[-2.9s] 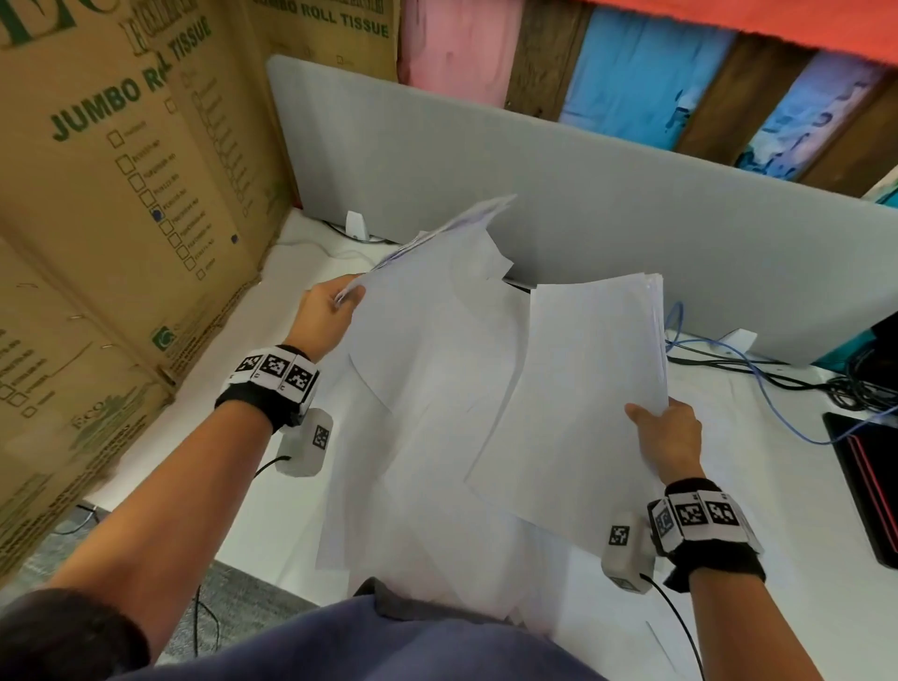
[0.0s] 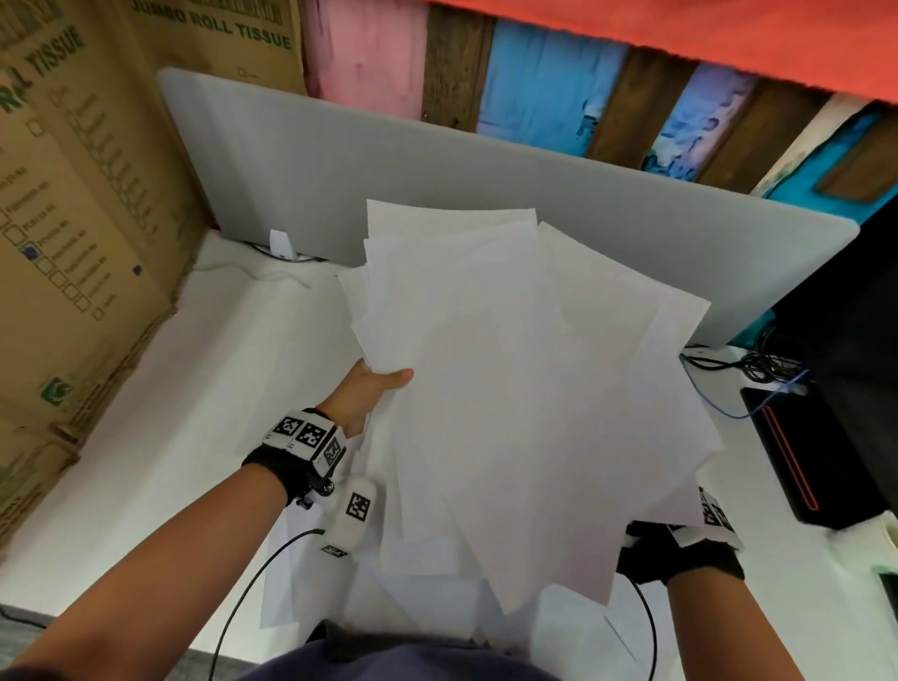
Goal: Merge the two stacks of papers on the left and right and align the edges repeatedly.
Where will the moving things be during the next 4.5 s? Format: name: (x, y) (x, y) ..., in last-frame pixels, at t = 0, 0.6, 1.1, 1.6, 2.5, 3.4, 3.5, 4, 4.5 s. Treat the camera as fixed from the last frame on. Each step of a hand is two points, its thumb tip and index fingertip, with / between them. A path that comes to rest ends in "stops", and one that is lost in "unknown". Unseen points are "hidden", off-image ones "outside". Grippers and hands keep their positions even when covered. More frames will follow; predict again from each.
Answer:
stack of white paper sheets: (519, 400) (500, 383) (484, 365) (496, 313) (490, 323) (498, 321) (502, 325) (503, 327) (512, 325)
left hand: (413, 371)/(413, 355) (388, 366)/(392, 346) (381, 367)/(375, 336) (404, 344)/(403, 324) (415, 345)/(387, 321) (411, 356)/(377, 338) (411, 356)/(379, 341) (420, 355)/(383, 340) (414, 356)/(389, 329)

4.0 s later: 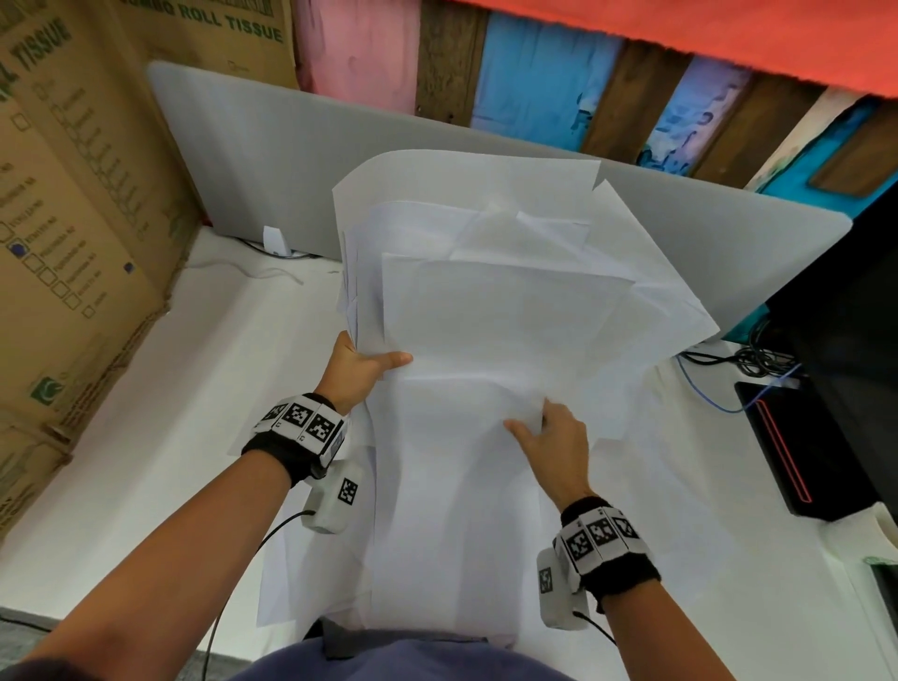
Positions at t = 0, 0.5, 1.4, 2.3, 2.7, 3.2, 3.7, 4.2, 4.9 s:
stack of white paper sheets: (498, 323) (507, 321) (494, 321) (497, 277) (479, 250) (461, 265) (458, 284) (471, 281) (470, 302)
left hand: (415, 351)/(378, 337) (409, 353)/(384, 326) (407, 349)/(405, 320) (421, 319)/(388, 298) (392, 306)/(381, 265) (378, 323)/(364, 287) (384, 330)/(374, 301) (390, 329)/(383, 299) (391, 330)/(383, 299)
right hand: (504, 418)/(524, 415) (632, 329)/(641, 331) (598, 335)/(612, 358) (595, 331)/(622, 323) (585, 370)/(586, 326) (605, 337)/(622, 348) (622, 300)/(629, 299) (618, 303)/(623, 294) (589, 338)/(574, 339)

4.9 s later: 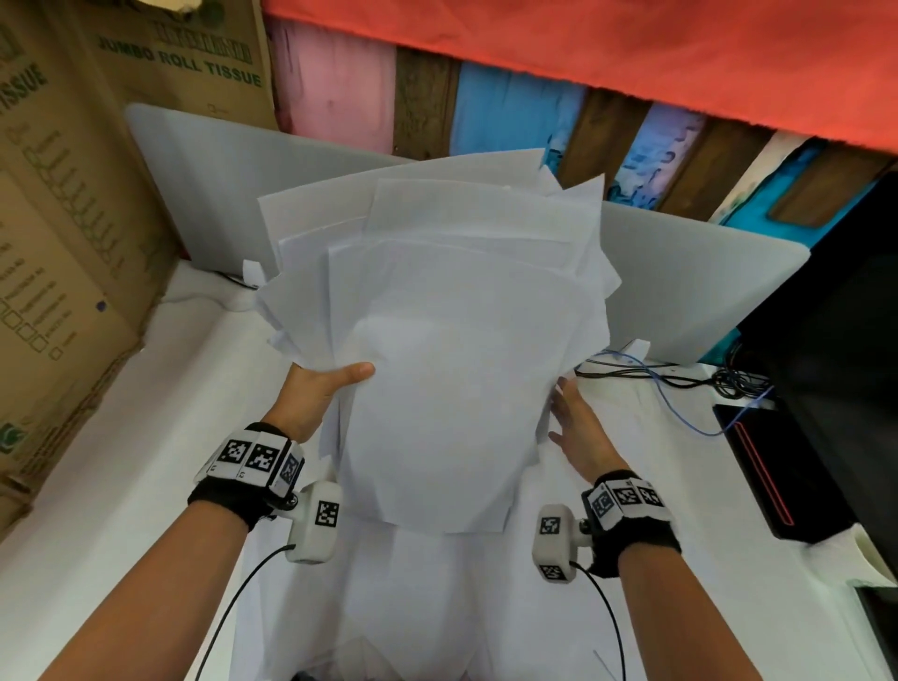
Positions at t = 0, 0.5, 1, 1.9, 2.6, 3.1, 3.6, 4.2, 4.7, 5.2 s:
stack of white paper sheets: (449, 337) (450, 342) (452, 346) (461, 318) (476, 314) (476, 333) (466, 335) (465, 393) (464, 378) (469, 310)

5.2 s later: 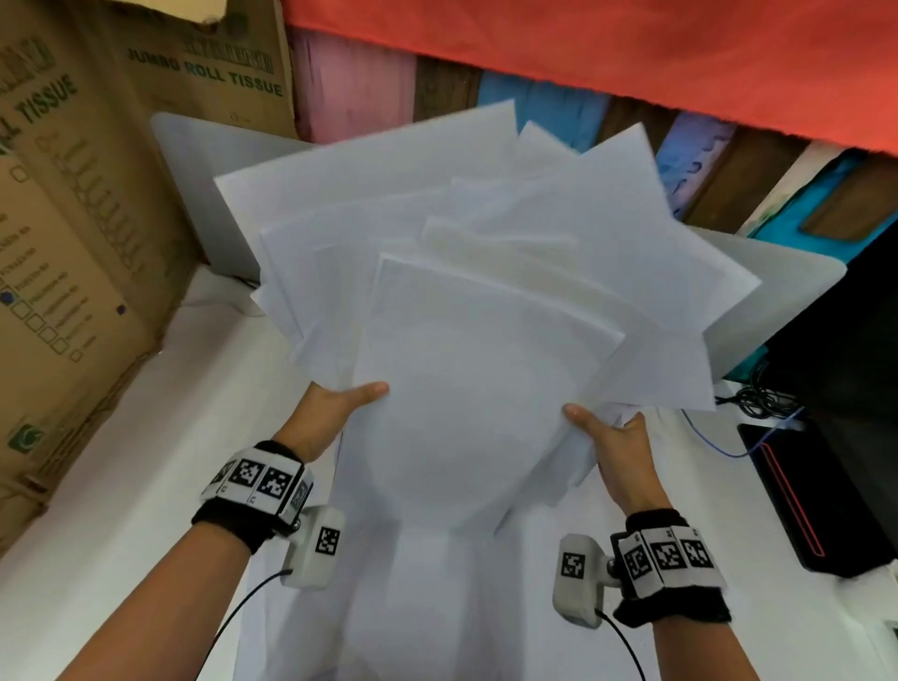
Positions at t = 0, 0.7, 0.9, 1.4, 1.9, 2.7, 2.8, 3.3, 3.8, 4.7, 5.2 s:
stack of white paper sheets: (484, 323) (486, 325) (486, 325) (491, 328) (503, 323) (511, 322) (513, 320) (506, 320) (497, 315) (501, 310) (490, 292)
left hand: (396, 386)/(378, 353) (273, 291)/(346, 286) (311, 306)/(361, 308) (289, 325)/(337, 310) (336, 327)/(322, 299) (370, 335)/(348, 282) (351, 294)/(353, 256) (406, 376)/(401, 337) (399, 370)/(390, 333) (394, 370)/(388, 340) (388, 366)/(381, 334)
right hand: (567, 407)/(572, 397) (552, 405)/(565, 415) (552, 405)/(563, 407) (551, 403)/(568, 408) (551, 402)/(571, 402) (549, 397)/(569, 382) (552, 396)/(570, 382) (556, 409)/(572, 390) (558, 402)/(582, 393) (557, 403)/(567, 379) (568, 384)/(584, 364)

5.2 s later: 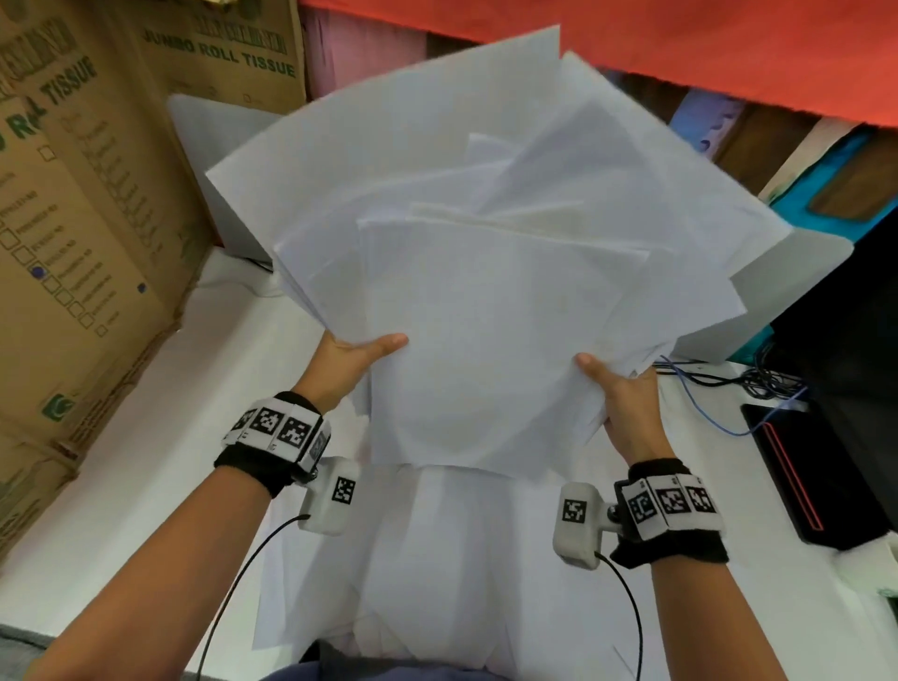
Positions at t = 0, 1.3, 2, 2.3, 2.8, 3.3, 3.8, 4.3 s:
stack of white paper sheets: (498, 267) (477, 303) (475, 303) (452, 304) (507, 326) (477, 322) (506, 291) (526, 226)
left hand: (399, 338)/(393, 307) (397, 355)/(393, 328) (394, 349)/(383, 321) (383, 349)/(373, 320) (414, 342)/(405, 304) (388, 326)/(378, 312) (415, 355)/(410, 324) (408, 302)/(395, 279)
right hand: (573, 357)/(589, 338) (618, 345)/(618, 356) (591, 380)/(582, 380) (626, 359)/(633, 359) (553, 399)/(559, 412) (566, 370)/(542, 373) (544, 386)/(558, 358) (571, 338)/(594, 310)

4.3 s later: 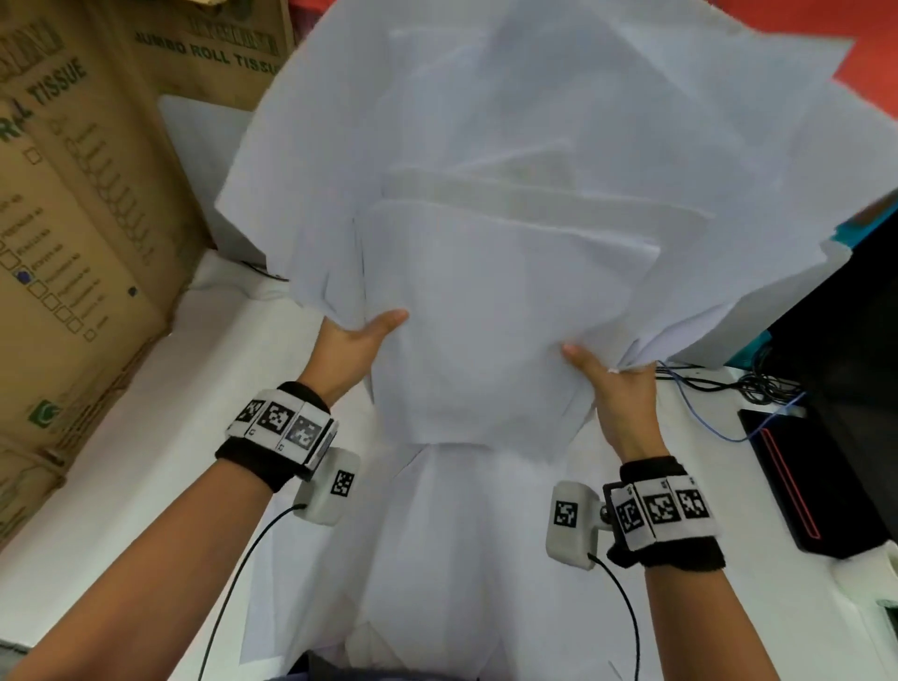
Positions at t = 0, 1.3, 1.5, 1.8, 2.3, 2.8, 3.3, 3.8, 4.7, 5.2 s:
stack of white paper sheets: (519, 232) (496, 238) (504, 296) (505, 286) (505, 305) (496, 310) (501, 291) (496, 305) (488, 321) (481, 318)
left hand: (399, 308)/(386, 284) (406, 336)/(402, 343) (413, 375)/(411, 355) (410, 356)/(398, 326) (406, 357)/(399, 330) (401, 339)/(393, 313) (407, 345)/(398, 316) (404, 354)/(388, 324) (392, 359)/(382, 330) (393, 348)/(382, 317)
right hand: (565, 345)/(588, 317) (535, 377)/(543, 365) (530, 403)/(536, 406) (570, 371)/(564, 382) (544, 384)/(559, 365) (561, 360)/(586, 342) (548, 380)/(563, 361) (563, 387)/(558, 360) (653, 365)/(607, 337) (645, 373)/(666, 387)

